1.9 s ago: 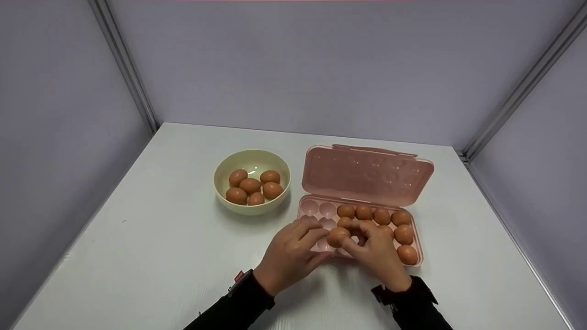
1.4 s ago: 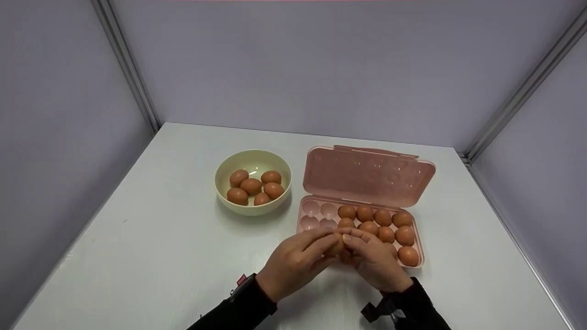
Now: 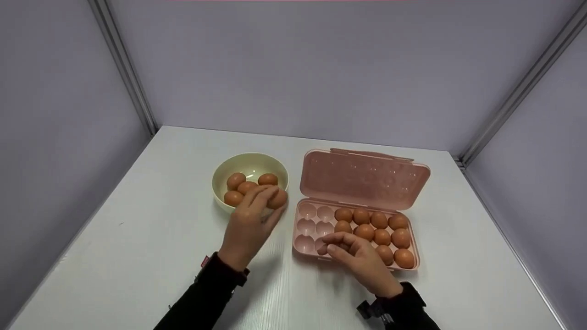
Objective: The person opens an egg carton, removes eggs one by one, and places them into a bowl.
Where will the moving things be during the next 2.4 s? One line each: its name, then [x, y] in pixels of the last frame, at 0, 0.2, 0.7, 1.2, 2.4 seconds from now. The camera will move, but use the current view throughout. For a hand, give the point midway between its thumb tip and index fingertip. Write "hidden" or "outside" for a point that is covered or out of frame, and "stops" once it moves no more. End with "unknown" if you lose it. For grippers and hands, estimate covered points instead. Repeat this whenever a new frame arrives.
brown egg: [276, 198] [257, 187] [246, 185] [249, 189] hidden
left hand: [280, 199] [260, 186] [248, 181] [253, 191] [255, 193]

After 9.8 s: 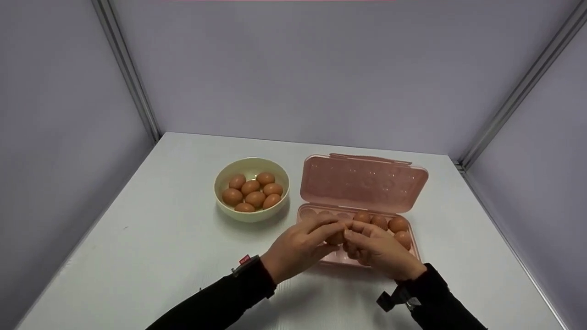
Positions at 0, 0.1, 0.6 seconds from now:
brown egg: hidden [336, 234] [299, 209]

